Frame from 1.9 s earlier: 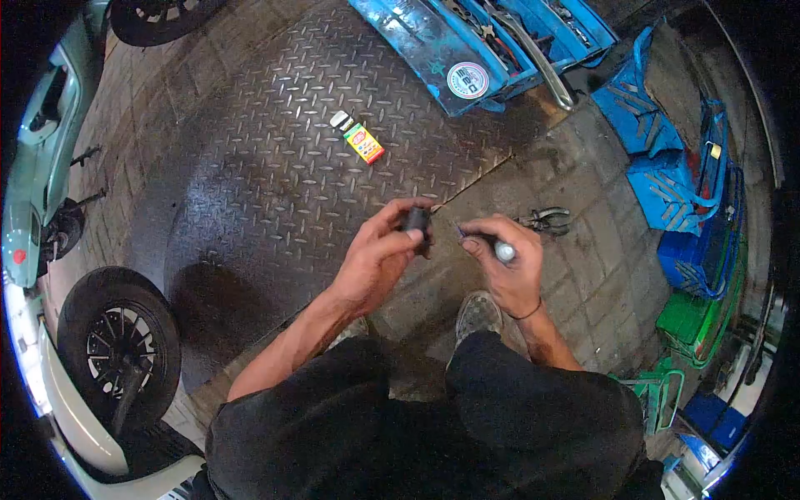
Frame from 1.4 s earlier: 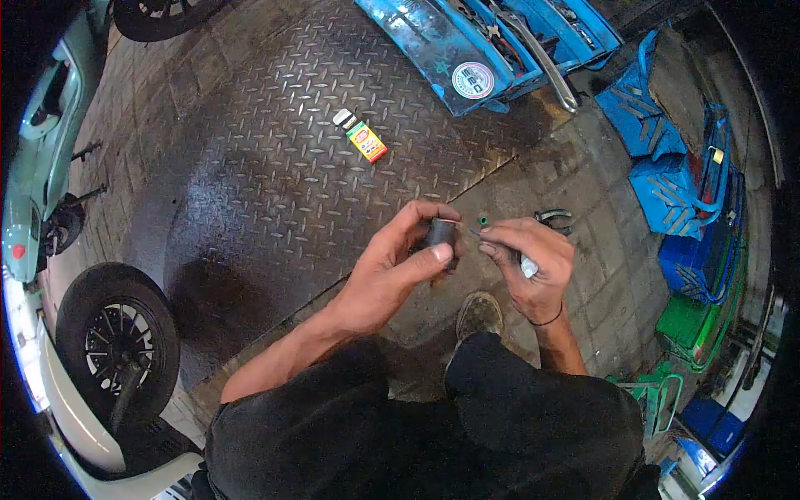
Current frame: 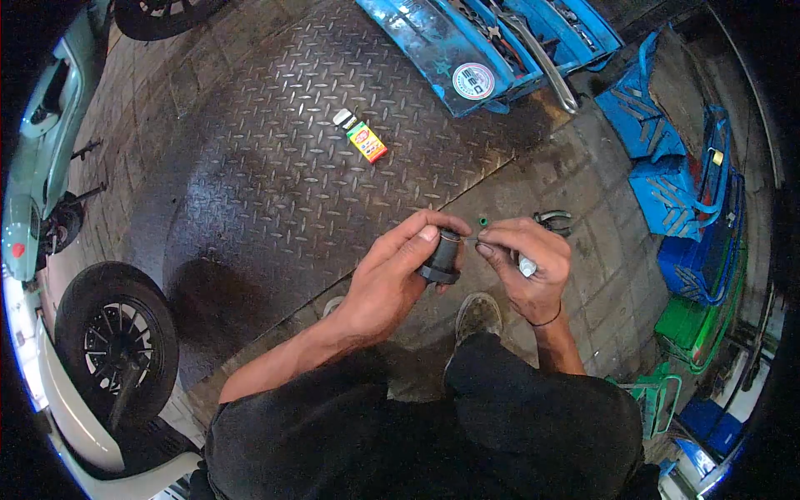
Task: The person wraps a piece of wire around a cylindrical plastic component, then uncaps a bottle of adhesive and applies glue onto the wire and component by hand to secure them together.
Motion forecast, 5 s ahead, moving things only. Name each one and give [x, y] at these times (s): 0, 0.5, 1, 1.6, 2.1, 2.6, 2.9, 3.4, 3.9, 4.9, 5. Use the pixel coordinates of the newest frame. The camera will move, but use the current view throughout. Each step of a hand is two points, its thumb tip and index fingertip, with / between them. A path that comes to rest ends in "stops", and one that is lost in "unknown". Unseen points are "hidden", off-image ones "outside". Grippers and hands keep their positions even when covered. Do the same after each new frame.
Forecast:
black cylindrical plastic component: [441, 257] [445, 258] [450, 265] [453, 273] [458, 306] [452, 332] [458, 321] [464, 310] [469, 301] stops
small white glue bottle: [525, 264] [523, 261] [515, 261] [513, 263] [526, 289] [521, 317] [526, 305] [569, 250] [582, 283] [546, 266] [547, 265]
thin piece of wire: [462, 237] [462, 240] [457, 244] [458, 248] [467, 281] [457, 311] [462, 300] [467, 289] [468, 279] [473, 277] [474, 275]
left hand: [434, 225]/[464, 228] [436, 230]/[463, 230] [445, 241]/[463, 240] [449, 246]/[471, 248] [465, 277]/[488, 267] [455, 325]/[475, 313] [461, 304]/[478, 300] [461, 286]/[487, 286] [458, 279]/[490, 273] [466, 274]/[486, 265] [466, 272]/[486, 266]
right hand: [480, 247]/[487, 234] [475, 247]/[482, 228] [470, 254]/[476, 240] [468, 257]/[477, 244] [477, 286]/[485, 274] [469, 318]/[474, 302] [475, 306]/[481, 287] [535, 270]/[546, 200] [537, 295]/[532, 258] [488, 281]/[492, 264] [489, 278]/[493, 267]

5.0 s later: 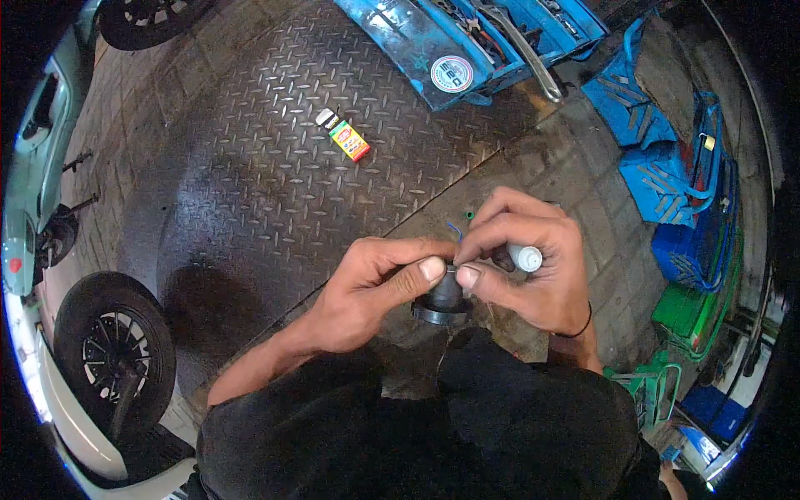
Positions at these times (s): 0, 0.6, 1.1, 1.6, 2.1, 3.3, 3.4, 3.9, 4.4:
black cylindrical plastic component: [444, 295] [441, 282] [447, 295] [453, 301] [455, 296] [460, 301] [460, 301] [447, 300] [442, 283]
small white glue bottle: [525, 256] [540, 224] [546, 238] [520, 271] [517, 260] [527, 256] [525, 256] stops
thin piece of wire: [450, 270] [441, 256] [451, 268] [457, 275] [459, 267] [465, 277] [465, 277] [458, 271] [456, 261]
left hand: [440, 267]/[464, 260] [424, 248]/[459, 248] [436, 266]/[465, 257] [446, 272]/[462, 262] [449, 270]/[468, 255] [451, 279]/[468, 258] [452, 282]/[468, 264] [452, 274]/[467, 262] [438, 249]/[457, 245]
right hand: [464, 272]/[468, 260] [510, 265]/[579, 185] [504, 263]/[526, 201] [467, 281]/[474, 261] [470, 271]/[476, 252] [478, 277]/[484, 262] [479, 281]/[485, 265] [462, 293]/[474, 267] [462, 274]/[477, 245]

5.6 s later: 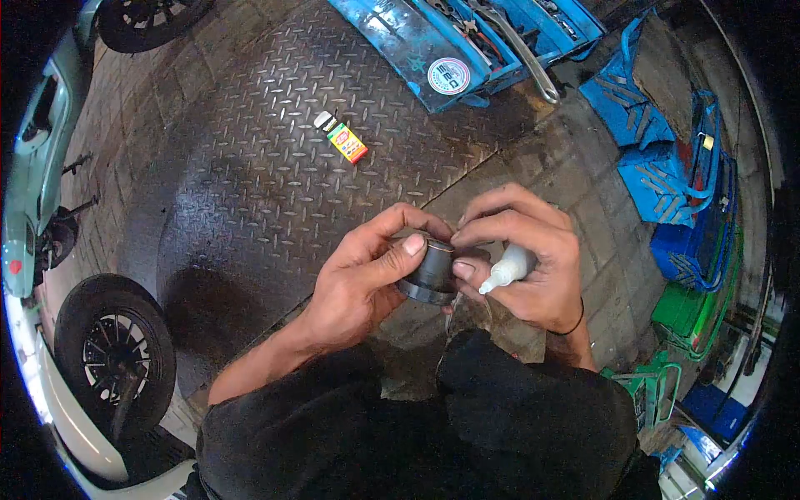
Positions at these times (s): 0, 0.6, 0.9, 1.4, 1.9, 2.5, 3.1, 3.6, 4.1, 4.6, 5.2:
black cylindrical plastic component: [431, 270] [432, 272] [434, 272] [444, 290] [442, 279] [456, 309] [454, 311] [453, 310] [453, 305] [448, 289] [448, 306]
small white glue bottle: [509, 267] [509, 261] [511, 256] [518, 259] [509, 261] [521, 273] [518, 285] [510, 285] [511, 272] [530, 241] [545, 240]
thin piece of wire: [440, 249] [441, 250] [441, 251] [452, 268] [448, 258] [458, 284] [456, 291] [454, 285] [454, 279] [449, 268] [445, 283]
left hand: [417, 232]/[446, 231] [419, 236]/[449, 235] [419, 234]/[448, 231] [439, 258]/[472, 257] [435, 251]/[459, 247] [448, 274]/[477, 282] [454, 288]/[474, 283] [452, 287]/[469, 284] [450, 282]/[466, 277] [437, 260]/[469, 261] [423, 282]/[459, 264]
right hand: [457, 265]/[466, 237] [460, 258]/[467, 242] [462, 256]/[469, 240] [469, 277]/[470, 249] [464, 265]/[462, 242] [468, 293]/[471, 269] [469, 302]/[471, 279] [467, 286]/[471, 273] [464, 286]/[469, 267] [507, 281]/[491, 230] [574, 298]/[559, 192]

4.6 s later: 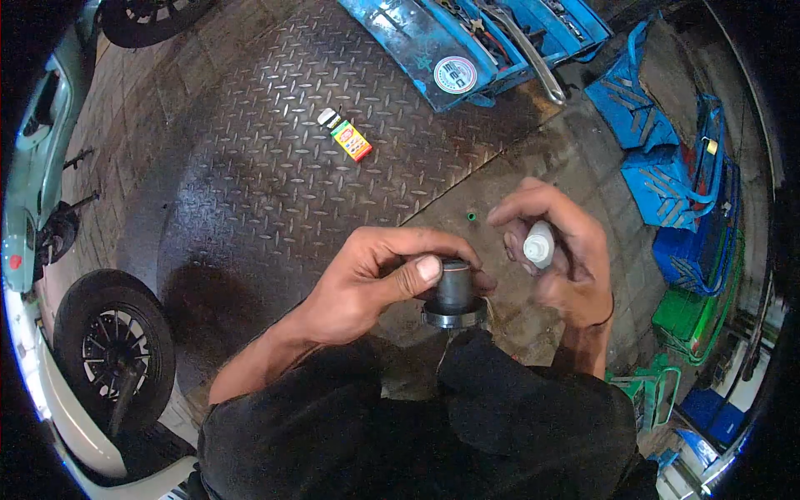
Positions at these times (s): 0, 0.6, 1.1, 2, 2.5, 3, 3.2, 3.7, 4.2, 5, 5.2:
black cylindrical plastic component: [455, 291] [456, 309] [445, 320] [440, 254] [435, 245] [446, 260] [448, 262] [456, 276] stops
small white glue bottle: [539, 245] [555, 244] [561, 227] [523, 245] [514, 250] [525, 261] [520, 259] [539, 230] [533, 263] [526, 272] [521, 283]
thin piece of wire: [456, 270] [453, 286] [440, 290] [427, 229] [419, 220] [433, 235] [434, 237] [459, 252] [464, 262] [466, 252] [466, 255]
left hand: [444, 263]/[476, 264] [432, 286]/[467, 266] [418, 283]/[472, 276] [410, 232]/[433, 209] [407, 226]/[427, 203] [421, 237]/[440, 216] [426, 240]/[441, 217] [429, 251]/[459, 237] [439, 251]/[461, 249] [446, 256]/[455, 245] [447, 257]/[452, 241]
right hand: [515, 285]/[499, 232] [583, 304]/[569, 196] [582, 284]/[572, 184] [507, 282]/[513, 211] [502, 290]/[508, 219] [513, 301]/[507, 234] [499, 294]/[496, 227] [562, 267]/[522, 208] [471, 268]/[509, 249] [468, 261]/[511, 247] [468, 270]/[506, 253]

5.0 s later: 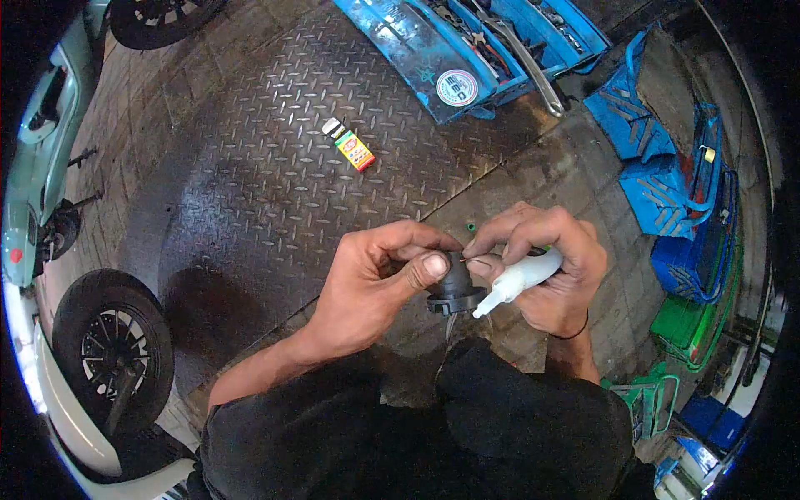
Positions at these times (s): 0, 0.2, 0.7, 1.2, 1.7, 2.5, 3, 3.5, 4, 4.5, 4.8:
black cylindrical plastic component: [454, 282] [451, 283] [449, 281] [453, 281] [446, 286] [454, 289] [465, 300] [467, 315] [465, 321] stops
small white glue bottle: [521, 278] [517, 287] [507, 297] [495, 300] [536, 277] [532, 278] [551, 270] [554, 281] [552, 301] [557, 297] [560, 293]
thin piece of wire: [465, 259] [465, 261] [459, 256] [460, 257] [456, 260] [459, 263] [469, 277] [471, 291] stops
left hand: [446, 262]/[455, 252] [447, 263]/[452, 248] [445, 259]/[453, 239] [447, 261]/[456, 234] [439, 260]/[453, 242] [439, 267]/[449, 259] [453, 285]/[463, 278] [457, 297]/[468, 298] [457, 300]/[471, 301] [458, 299]/[469, 300] [451, 302]/[468, 300]
right hand: [467, 267]/[508, 253] [467, 276]/[503, 259] [466, 275]/[502, 266] [469, 279]/[495, 268] [475, 267]/[515, 256] [471, 268]/[512, 261] [482, 277]/[523, 263] [482, 292]/[526, 273] [474, 298]/[529, 286] [477, 295]/[531, 281] [480, 293]/[532, 278]

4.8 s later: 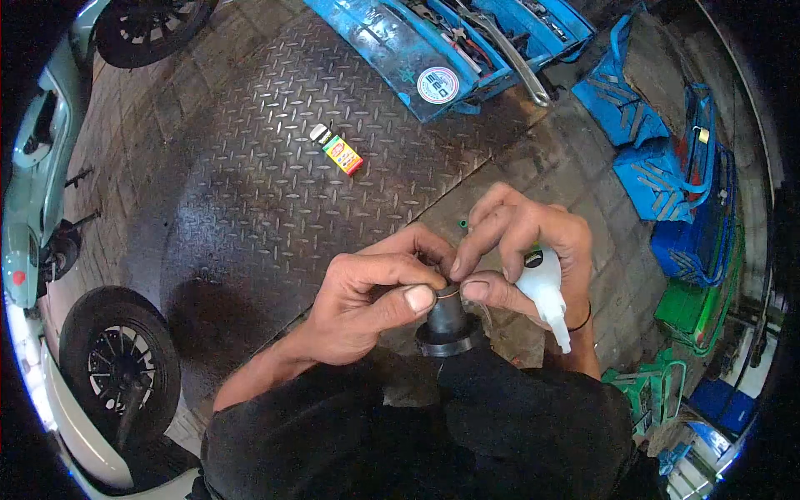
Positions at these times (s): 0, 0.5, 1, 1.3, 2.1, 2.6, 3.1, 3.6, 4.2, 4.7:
black cylindrical plastic component: [448, 321] [445, 315] [445, 319] [442, 314] [409, 316] [426, 303] [427, 310] [424, 312] [431, 319] [442, 316]
small white glue bottle: [542, 287] [540, 288] [540, 283] [534, 293] [535, 247] [526, 241] [512, 254] [509, 258] [499, 254] [531, 264]
thin piece of wire: [448, 294] [445, 288] [446, 292] [441, 283] [413, 288] [426, 274] [426, 280] [425, 282] [428, 289] [441, 292]
left hand: [430, 301]/[449, 299] [430, 291]/[450, 291] [437, 299]/[452, 296] [437, 291]/[449, 289] [376, 280]/[417, 299] [402, 271]/[432, 280] [405, 281]/[430, 290] [403, 287]/[431, 291] [397, 298]/[430, 299] [426, 305]/[443, 300]
right hand: [459, 291]/[513, 274] [457, 287]/[510, 273] [457, 288]/[511, 272] [451, 284]/[504, 273] [476, 278]/[493, 237] [545, 276]/[518, 210] [508, 304]/[510, 225] [504, 300]/[520, 225] [506, 287]/[499, 215] [461, 290]/[466, 260]

